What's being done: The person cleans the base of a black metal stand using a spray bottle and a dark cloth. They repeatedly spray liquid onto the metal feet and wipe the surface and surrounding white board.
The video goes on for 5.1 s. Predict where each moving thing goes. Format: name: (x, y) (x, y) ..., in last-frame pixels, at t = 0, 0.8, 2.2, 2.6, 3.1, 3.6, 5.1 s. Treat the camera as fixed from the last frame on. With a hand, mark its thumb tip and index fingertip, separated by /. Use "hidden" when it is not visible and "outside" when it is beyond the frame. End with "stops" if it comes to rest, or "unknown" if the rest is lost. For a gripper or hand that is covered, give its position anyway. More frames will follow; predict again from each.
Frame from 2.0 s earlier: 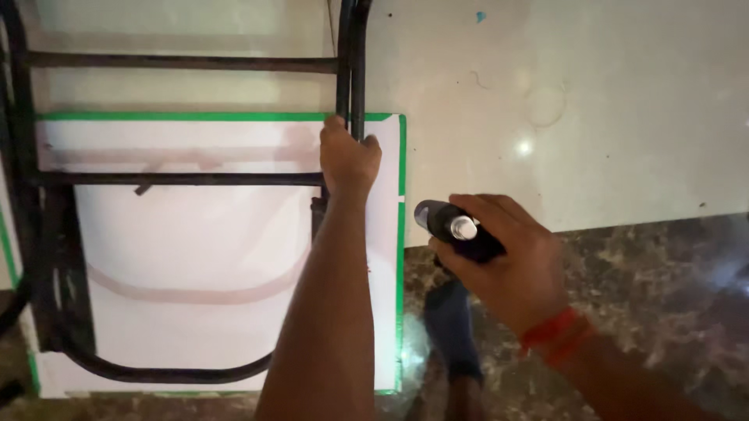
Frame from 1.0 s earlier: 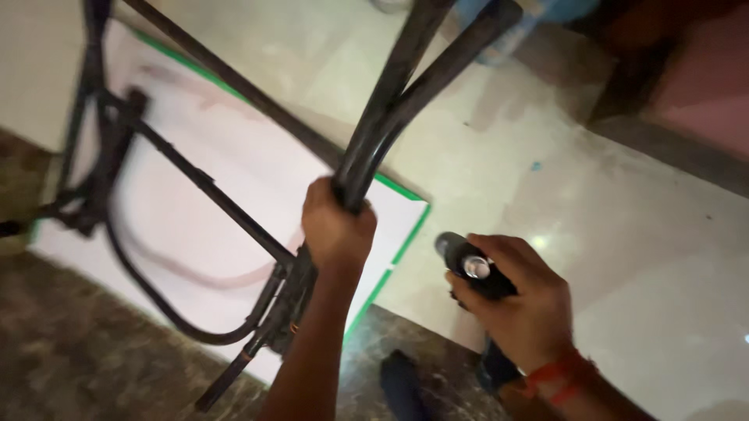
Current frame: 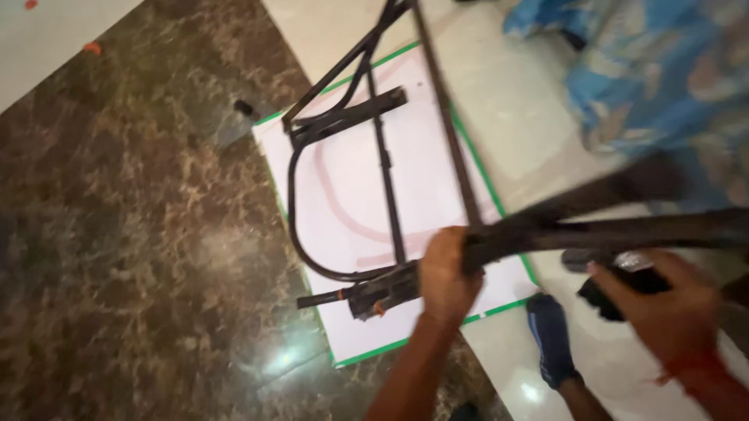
folding table with black metal frame and green-edged white top: (386, 199) (309, 205) (386, 184) (387, 193) (275, 170) (205, 160) (269, 215)
dark spray bottle with silver nozzle: (600, 261) (565, 222) (416, 115) (416, 119) (306, 125) (292, 122) (307, 203)
dark cloth: (618, 295) (591, 254) (454, 113) (453, 115) (344, 122) (327, 118) (341, 193)
left hand: (472, 262)/(469, 234) (379, 335)/(360, 321) (487, 320)/(480, 304) (465, 332)/(469, 326) (310, 321)/(271, 330) (262, 288)/(231, 295) (381, 365)/(363, 362)
right hand: (598, 278)/(624, 253) (568, 233)/(579, 205) (431, 79)/(427, 98) (432, 77)/(428, 96) (306, 86)/(319, 100) (296, 86)/(313, 96) (306, 177)/(313, 180)

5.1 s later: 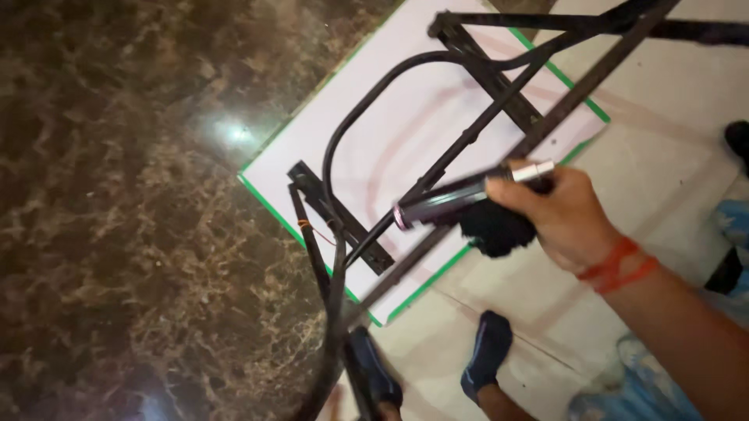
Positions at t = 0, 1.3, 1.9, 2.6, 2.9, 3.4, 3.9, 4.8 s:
folding table with black metal frame and green-edged white top: (421, 158) (421, 136) (468, 162) (440, 192) stops
dark spray bottle with silver nozzle: (466, 196) (691, 85) (707, 373) (627, 316) (589, 265) (520, 265) (483, 306) (450, 272)
dark cloth: (500, 227) (718, 152) outside (636, 351) (617, 282) (543, 283) (494, 307) (465, 283)
left hand: (369, 331)/(353, 310) outside (108, 2)/(62, 4) (445, 269)/(431, 272) (435, 252)/(425, 255) (450, 264)/(439, 263) (455, 264)/(448, 264) (455, 255)/(444, 238)
right hand: (496, 187)/(489, 185) (680, 260)/(653, 253) (738, 397)/(734, 382) (624, 334)/(650, 315) (585, 283)/(600, 259) (524, 283)/(530, 264) (484, 307)/(480, 298) (448, 283)/(450, 259)

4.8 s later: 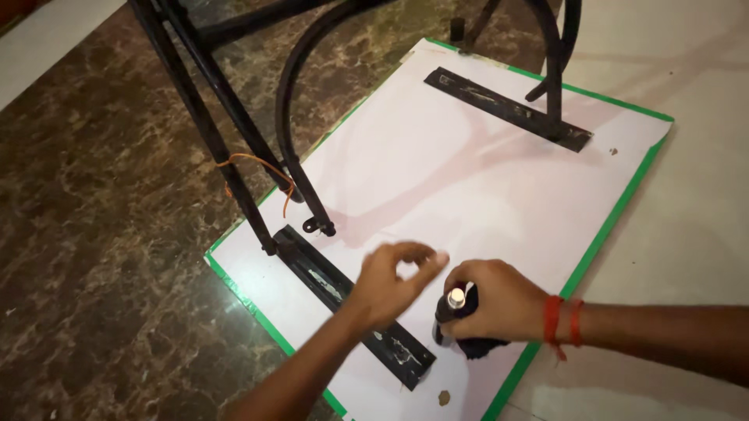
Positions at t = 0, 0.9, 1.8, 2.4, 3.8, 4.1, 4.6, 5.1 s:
dark spray bottle with silver nozzle: (449, 316) (405, 341) (372, 331) (348, 322) (315, 338) (302, 334) (313, 318) (336, 306)
dark cloth: (480, 337) (489, 335) (476, 272) (549, 198) (488, 258) (502, 190) (419, 200) (421, 231)
left hand: (445, 259)/(432, 256) (449, 356)/(410, 324) (416, 329)/(389, 326) (390, 313)/(363, 316) (356, 334)/(327, 332) (344, 326)/(314, 329) (352, 318)/(318, 299) (361, 289)/(335, 247)
right hand: (448, 332)/(448, 297) (464, 310)/(468, 284) (468, 298)/(475, 250) (560, 203)/(561, 170) (503, 280)/(472, 256) (511, 200)/(504, 180) (425, 221)/(415, 206) (430, 252)/(419, 231)

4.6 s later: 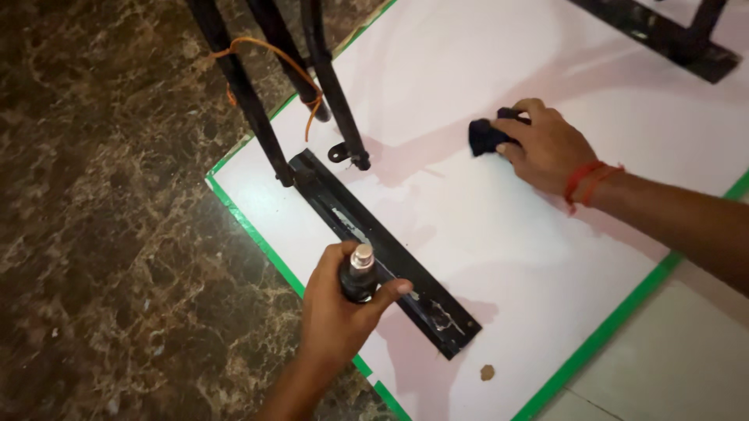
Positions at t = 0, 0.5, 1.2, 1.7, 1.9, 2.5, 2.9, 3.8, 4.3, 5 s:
dark spray bottle with silver nozzle: (359, 278) (400, 275) (433, 287) (479, 340) (495, 347) (495, 367) (461, 263) hidden hidden (505, 201)
dark cloth: (494, 133) (492, 174) (604, 178) (614, 182) (613, 182) (615, 185) (615, 184) (608, 183) (602, 185) (601, 185)
left hand: (410, 284)/(365, 254) (435, 257)/(401, 195) (472, 274)/(439, 204) (508, 298)/(469, 202) (530, 285)/(465, 209) (516, 298)/(499, 204) (474, 237)/(476, 200) (504, 191)/(510, 160) (502, 182)/(505, 150) (521, 176)/(522, 145)
right hand: (498, 161)/(487, 140) (502, 203)/(489, 175) (620, 207)/(606, 176) (637, 216)/(617, 180) (634, 217)/(620, 183) (635, 220)/(618, 182) (637, 218)/(616, 181) (630, 216)/(618, 189) stops

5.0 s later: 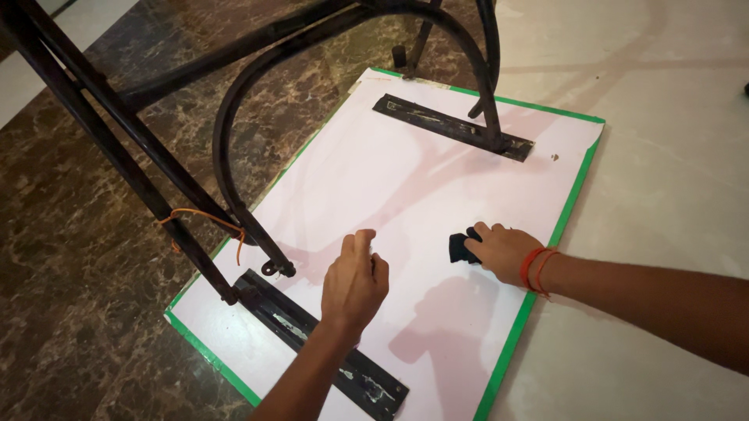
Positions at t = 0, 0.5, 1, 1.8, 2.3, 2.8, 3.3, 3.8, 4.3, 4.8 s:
dark spray bottle with silver nozzle: (370, 275) (354, 278) (371, 264) hidden hidden hidden hidden hidden (295, 375) (270, 403)
left hand: (377, 254)/(371, 232) (364, 241)/(353, 218) (375, 243)/(371, 223) (376, 246)/(372, 225) (359, 251)/(354, 231) (339, 278)/(335, 260) (297, 300)/(290, 275) (302, 317)/(296, 297) (303, 358)/(296, 334) (277, 384)/(271, 360)

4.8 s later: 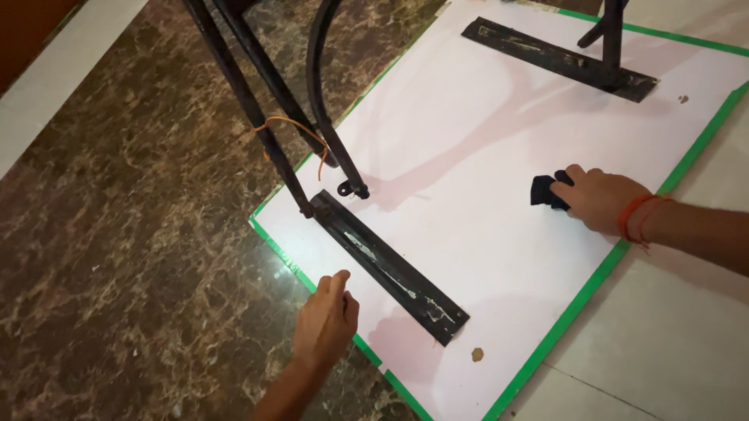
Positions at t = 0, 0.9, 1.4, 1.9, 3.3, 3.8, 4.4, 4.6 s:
dark spray bottle with silver nozzle: (343, 310) (350, 325) hidden hidden (401, 351) (413, 344) (417, 340) (413, 337)
dark cloth: (549, 191) (549, 194) (546, 193) (548, 195) (509, 232) (512, 235) stops
left hand: (350, 295)/(345, 274) (359, 311)/(354, 291) (390, 363)/(396, 340) (415, 359)/(426, 336) (418, 350)/(426, 320) (434, 343)/(444, 319) (437, 338)/(450, 318) (448, 335)/(453, 313)
right hand: (573, 215)/(563, 195) (582, 214)/(561, 195) (584, 215)/(564, 197) (581, 218)/(564, 198) (534, 262)/(513, 239) (536, 264)/(514, 240) stops

